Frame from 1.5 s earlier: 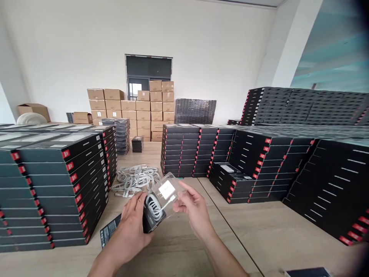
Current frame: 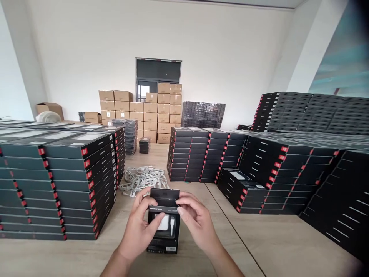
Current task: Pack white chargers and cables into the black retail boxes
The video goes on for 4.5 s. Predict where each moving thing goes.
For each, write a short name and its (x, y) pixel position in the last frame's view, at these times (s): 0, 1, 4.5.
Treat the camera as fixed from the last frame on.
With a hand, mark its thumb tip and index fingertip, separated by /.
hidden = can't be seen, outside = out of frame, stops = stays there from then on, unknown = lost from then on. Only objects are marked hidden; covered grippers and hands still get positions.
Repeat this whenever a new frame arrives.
left hand: (159, 212)/(157, 206) (152, 209)/(158, 207) (155, 218)/(155, 217)
right hand: (178, 207)/(177, 204) (177, 209)/(171, 208) (137, 248)/(135, 251)

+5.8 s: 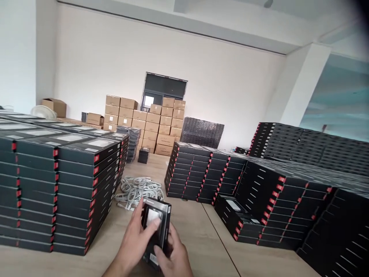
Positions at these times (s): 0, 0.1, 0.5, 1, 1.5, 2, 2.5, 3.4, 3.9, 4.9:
black retail box: (155, 232) (153, 227) (144, 236) (143, 253) (139, 247) (133, 246) (108, 250) stops
clear tray with white charger: (154, 225) (150, 224) hidden hidden hidden (167, 236) (167, 264) outside stops
coiled white cable: hidden hidden hidden hidden hidden hidden hidden (166, 214) (167, 233) (167, 228)
left hand: (157, 219)/(146, 198) (160, 224)/(143, 195) (154, 255)/(167, 215) (160, 276)/(172, 233) (155, 256)/(163, 219) (152, 260)/(156, 214) (157, 250)/(164, 223) (154, 213)/(149, 202) (164, 224)/(171, 234) (170, 233)/(169, 237)
right hand: (154, 247)/(161, 219) (148, 255)/(157, 222) (168, 234)/(165, 218) (169, 252)/(160, 235) (171, 237)/(163, 235) (180, 227)/(183, 228) (173, 231)/(172, 239) (178, 209)/(177, 211) (176, 219)/(170, 219) (183, 216)/(180, 221)

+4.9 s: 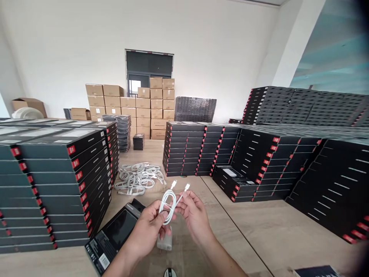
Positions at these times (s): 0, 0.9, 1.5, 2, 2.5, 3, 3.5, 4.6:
coiled white cable: (168, 205) (169, 207) (167, 207) (169, 214) (162, 209) (166, 212) (169, 210) (166, 208)
left hand: (172, 210)/(172, 213) (170, 209)/(166, 213) (165, 203)/(167, 211) (165, 205)/(166, 222) (161, 200)/(158, 214) (163, 204)/(161, 221) (172, 217)/(170, 224) (172, 211)/(167, 214)
right hand: (183, 192)/(180, 196) (180, 193)/(180, 194) (179, 194)/(178, 194) (185, 191)/(178, 194) (180, 200)/(180, 205) (175, 205)/(172, 207) (179, 203)/(177, 204) (169, 203)/(167, 210)

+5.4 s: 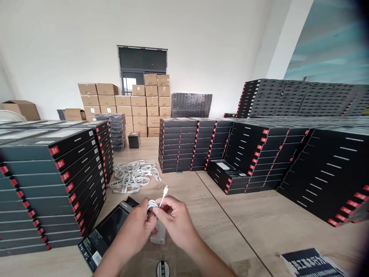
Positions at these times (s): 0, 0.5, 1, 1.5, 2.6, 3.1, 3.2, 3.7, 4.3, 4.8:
coiled white cable: (154, 208) (154, 212) (154, 219) (152, 223) (160, 222) (173, 214) (174, 215) (172, 205) (167, 204) (164, 208)
left hand: (155, 214)/(155, 214) (155, 207)/(156, 214) (158, 214)/(158, 216) (157, 213)/(159, 216) (166, 217)/(167, 218) (169, 210)/(168, 217) (171, 214)/(171, 222) (165, 209)/(163, 209) (159, 205)/(159, 201) (150, 211)/(154, 209)
right hand: (154, 207)/(152, 209) (166, 215)/(167, 226) (165, 212)/(162, 223) (156, 207)/(146, 203) (160, 197)/(153, 198) (173, 185)/(170, 199) (175, 185)/(172, 199) (179, 183)/(173, 194) (173, 187)/(168, 196) (169, 189)/(164, 197)

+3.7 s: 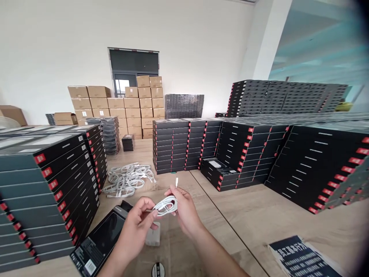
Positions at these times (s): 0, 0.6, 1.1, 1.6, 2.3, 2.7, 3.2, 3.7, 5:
coiled white cable: (165, 205) (161, 204) (158, 208) (159, 211) (160, 212) (163, 214) (157, 202) (158, 204) (159, 208)
left hand: (158, 210)/(157, 210) (152, 206)/(153, 202) (145, 212)/(148, 211) (154, 216)/(148, 223) (158, 218)/(153, 223) (164, 228)/(154, 228) (148, 203)/(144, 208) (143, 199)/(143, 196) (166, 212)/(168, 215)
right hand: (171, 183)/(167, 195) (166, 187)/(161, 196) (162, 190)/(158, 198) (163, 188)/(159, 199) (167, 187)/(163, 196) (168, 187)/(164, 196) (167, 188)/(161, 201) (168, 187)/(163, 195) (164, 188)/(158, 190)

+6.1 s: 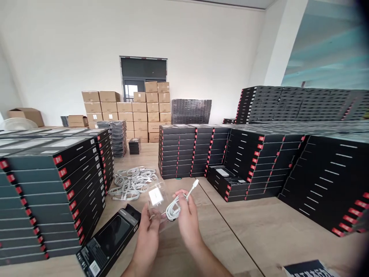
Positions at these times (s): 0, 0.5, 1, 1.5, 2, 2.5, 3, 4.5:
clear tray with white charger: (160, 205) (145, 197) (149, 202) (145, 208) (148, 209) (152, 212) (153, 213) (142, 212)
coiled white cable: (174, 208) (154, 208) (157, 214) (152, 220) (155, 220) (157, 224) (157, 228) (146, 226)
left hand: (160, 211)/(153, 201) (147, 204)/(140, 195) (154, 206)/(145, 196) (148, 210)/(147, 197) (155, 211)/(152, 193) (156, 215)/(156, 195) (157, 219)/(156, 198) (146, 217)/(145, 198)
right hand: (180, 192)/(176, 193) (168, 197)/(160, 189) (161, 205)/(158, 194) (159, 206)/(157, 196) (162, 200)/(167, 203) (163, 199)/(164, 190) (162, 201)/(156, 196) (155, 211)/(148, 194)

